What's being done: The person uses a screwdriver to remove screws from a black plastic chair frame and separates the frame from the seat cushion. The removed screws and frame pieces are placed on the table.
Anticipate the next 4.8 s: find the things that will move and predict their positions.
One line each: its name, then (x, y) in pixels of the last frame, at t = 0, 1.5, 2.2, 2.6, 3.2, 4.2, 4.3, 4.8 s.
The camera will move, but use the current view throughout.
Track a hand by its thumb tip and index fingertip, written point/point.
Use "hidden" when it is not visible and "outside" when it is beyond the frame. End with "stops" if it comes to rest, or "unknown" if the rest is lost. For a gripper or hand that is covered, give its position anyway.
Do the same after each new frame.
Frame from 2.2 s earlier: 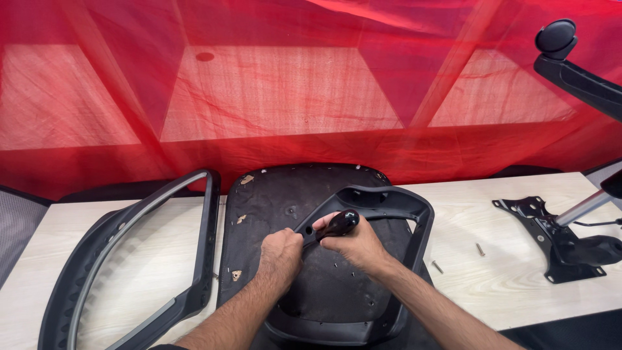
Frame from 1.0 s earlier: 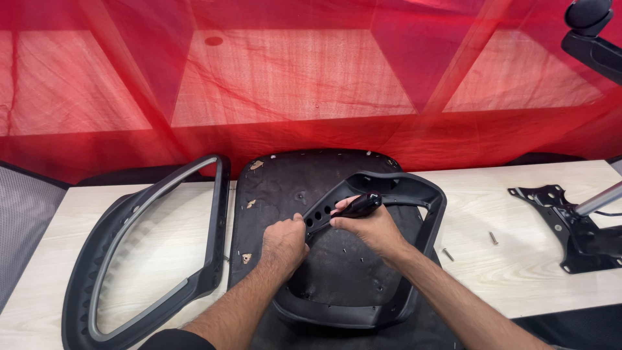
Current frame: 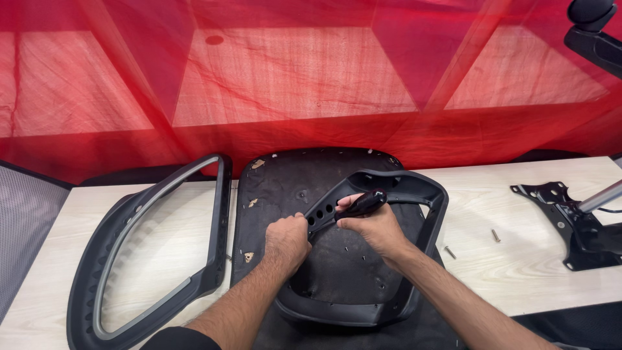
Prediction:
right hand: (339, 223)/(339, 206) (335, 215)/(339, 213) (340, 218)/(343, 199) (339, 218)/(340, 217) (342, 219)/(342, 203) (336, 213)/(352, 230) (333, 211)/(352, 230) (339, 213)/(340, 214)

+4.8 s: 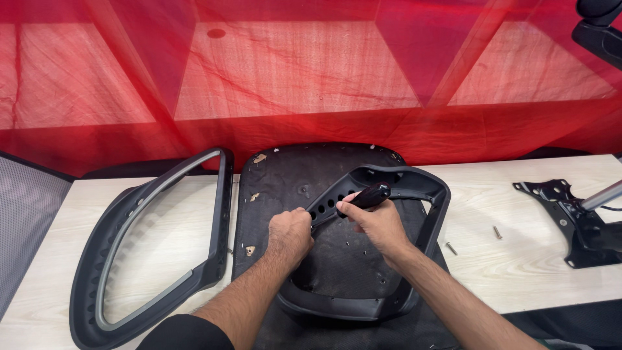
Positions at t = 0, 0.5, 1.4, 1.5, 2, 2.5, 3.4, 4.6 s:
black-handled screwdriver: (364, 198) (362, 197) (361, 215) (362, 213) (367, 214) (390, 215) (387, 186) (389, 192)
left hand: (303, 237)/(296, 226) (303, 239)/(295, 227) (312, 225)/(306, 220) (314, 228)/(307, 220) (319, 226)/(307, 224) (302, 239)/(304, 199) (284, 234)/(286, 212) (292, 234)/(291, 230)
right hand: (340, 208)/(342, 209) (337, 210)/(339, 209) (347, 213)/(350, 220) (347, 213)/(350, 219) (353, 212)/(356, 220) (376, 213)/(376, 221) (376, 190)/(375, 188) (374, 197)/(373, 197)

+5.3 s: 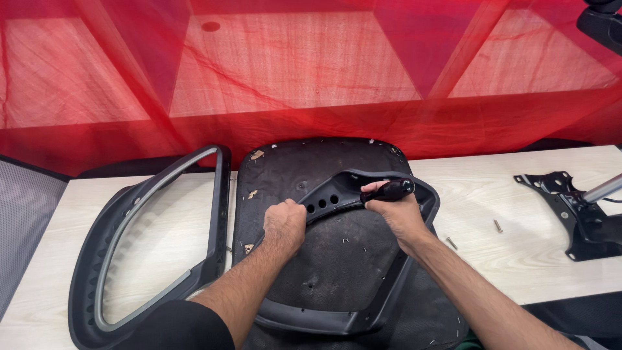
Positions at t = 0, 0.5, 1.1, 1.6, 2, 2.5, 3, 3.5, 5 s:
left hand: (288, 236)/(289, 223) (287, 238)/(288, 223) (315, 223)/(306, 200) (311, 206)/(326, 210) (314, 206)/(329, 211) stops
right hand: (366, 206)/(363, 192) (370, 191)/(371, 194) (369, 200)/(369, 191) (368, 193)/(368, 188) (366, 191)/(371, 189) (370, 191)/(369, 186) (368, 200)/(366, 187) (372, 192)/(373, 182) (370, 189)/(370, 187)

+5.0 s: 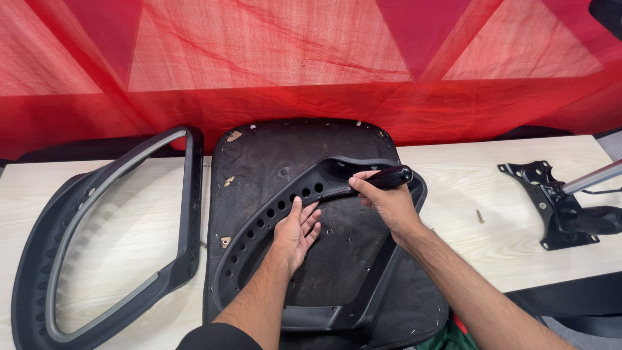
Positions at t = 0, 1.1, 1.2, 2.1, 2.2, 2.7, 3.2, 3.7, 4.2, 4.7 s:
black-handled screwdriver: (379, 181) (373, 177) (375, 176) (378, 186) (378, 187) (390, 197) (426, 202) (423, 209) (396, 189) (387, 181)
black plastic armrest frame with holes: (306, 191) (305, 191) (306, 191) (305, 190) (304, 190) (304, 190) (307, 190) (290, 194) (274, 198) (267, 200)
left hand: (297, 198)/(311, 206) (295, 198)/(311, 206) (295, 197)/(311, 206) (299, 199)/(310, 207) (306, 202)/(312, 208) (317, 214)/(314, 214) (283, 227)/(282, 202) (226, 244)/(229, 202) (263, 229)/(264, 197) (314, 245)/(318, 209)
right hand: (354, 184)/(354, 182) (350, 190)/(352, 175) (351, 185)/(351, 181) (356, 198)/(354, 183) (355, 200)/(354, 187) (371, 206)/(371, 197) (410, 201)/(409, 209) (411, 210)/(406, 216) (381, 197)/(382, 190) (368, 191)/(378, 197)

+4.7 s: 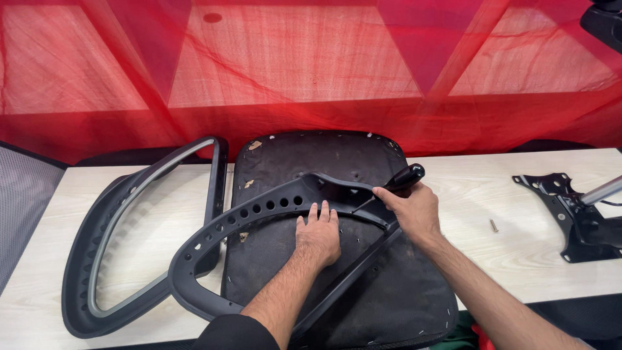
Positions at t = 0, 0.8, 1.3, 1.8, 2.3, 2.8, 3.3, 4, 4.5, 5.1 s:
left hand: (327, 244)/(332, 211) (333, 245)/(336, 212) (336, 247)/(335, 213) (335, 245)/(336, 212) (334, 245)/(336, 213) (332, 243)/(336, 212) (334, 244)/(336, 212) (336, 246)/(338, 211) (339, 263)/(331, 245) (341, 256)/(336, 245)
right hand: (377, 193)/(388, 199) (372, 192)/(388, 203) (371, 201)/(370, 190) (371, 198)/(372, 186) (370, 197)/(375, 191) (372, 196)/(375, 195) (372, 199)/(372, 184) (371, 196)/(374, 191) (375, 195)/(379, 190) (371, 202)/(377, 195)

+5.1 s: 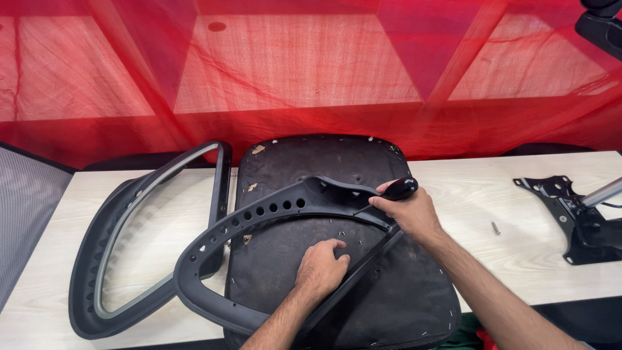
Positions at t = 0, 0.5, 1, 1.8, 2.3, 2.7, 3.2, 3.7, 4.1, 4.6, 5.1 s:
black-handled screwdriver: (393, 192) (381, 189) (380, 182) (381, 183) (384, 186) (378, 186) (389, 184) (389, 187) (393, 184) (399, 194) (400, 194)
left hand: (345, 258)/(339, 247) (372, 208)/(374, 183) (371, 199)/(368, 187) (371, 205)/(368, 187) (377, 207)/(373, 190) (374, 205)/(361, 195) (373, 248)/(358, 232) (366, 289)/(366, 257) (355, 297)/(359, 264) (358, 257)/(353, 260) (352, 235)/(350, 239)
right hand: (373, 204)/(380, 198) (373, 202)/(378, 191) (372, 194)/(377, 189) (376, 194)/(376, 180) (374, 201)/(377, 183) (369, 201)/(374, 196) (373, 196)/(380, 192) (372, 197)/(379, 194) (377, 198)/(382, 193) (378, 204)/(381, 203) (379, 206)/(382, 202)

